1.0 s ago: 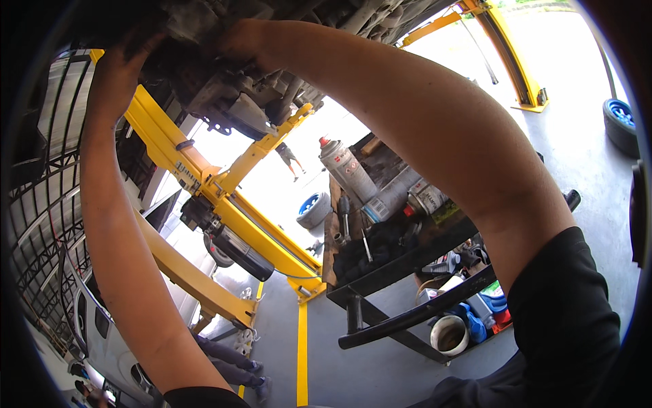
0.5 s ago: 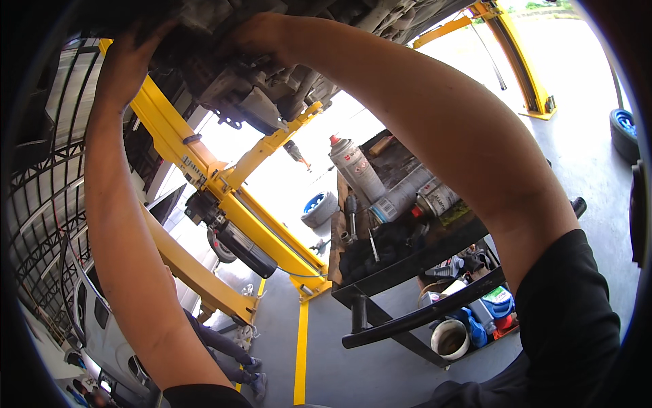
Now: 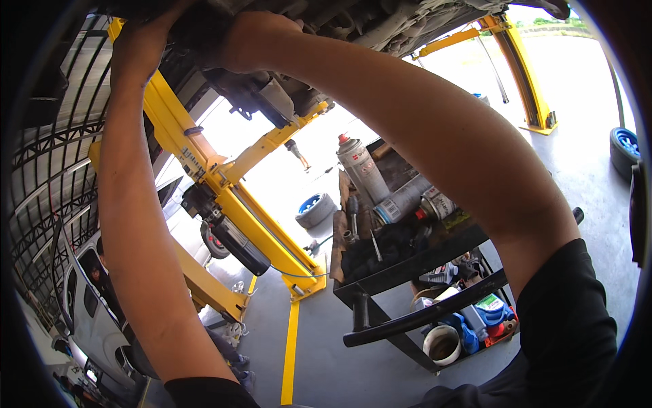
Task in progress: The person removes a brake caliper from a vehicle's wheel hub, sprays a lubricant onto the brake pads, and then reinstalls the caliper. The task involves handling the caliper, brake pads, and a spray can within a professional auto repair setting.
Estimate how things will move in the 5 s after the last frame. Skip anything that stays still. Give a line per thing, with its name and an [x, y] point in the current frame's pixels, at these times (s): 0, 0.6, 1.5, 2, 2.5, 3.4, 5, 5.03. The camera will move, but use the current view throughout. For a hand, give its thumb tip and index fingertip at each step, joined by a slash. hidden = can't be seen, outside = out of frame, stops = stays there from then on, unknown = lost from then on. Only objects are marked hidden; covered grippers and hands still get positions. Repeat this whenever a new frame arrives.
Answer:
grey metal brake caliper: [217, 8] [239, 12] [245, 10] [239, 17] [217, 33] [215, 33] [240, 20] [240, 19]
left hand: [177, 16]/outside [211, 1]/[175, 8] [189, 22]/[177, 3] [187, 29]/[190, 4] [191, 12]/[174, 1] [179, 25]/[166, 10] [203, 18]/[192, 16] [202, 20]/[191, 18]
right hand: [209, 62]/[237, 53] [213, 65]/[241, 48] [225, 67]/[244, 43] [213, 74]/[245, 45] [218, 58]/[254, 14] [226, 51]/outside [243, 69]/[248, 50] [242, 67]/[247, 49]

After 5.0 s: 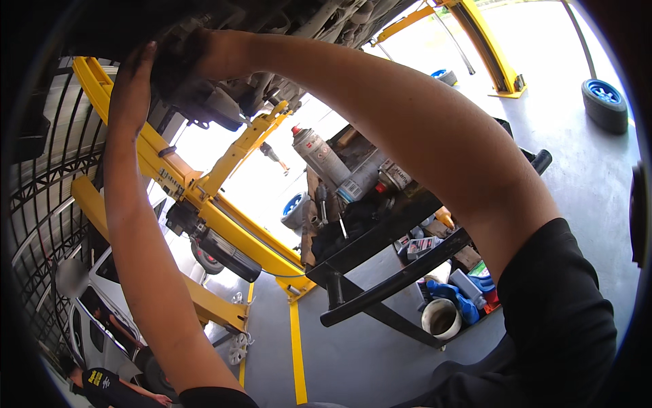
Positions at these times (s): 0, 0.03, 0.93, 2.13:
left hand: [150, 45]/[143, 43] [150, 46]/[142, 45] [95, 51]/[103, 45] [136, 15]/[132, 13]
right hand: [191, 81]/[196, 63] [191, 80]/[195, 63] [203, 74]/[206, 62] [190, 77]/[195, 61]

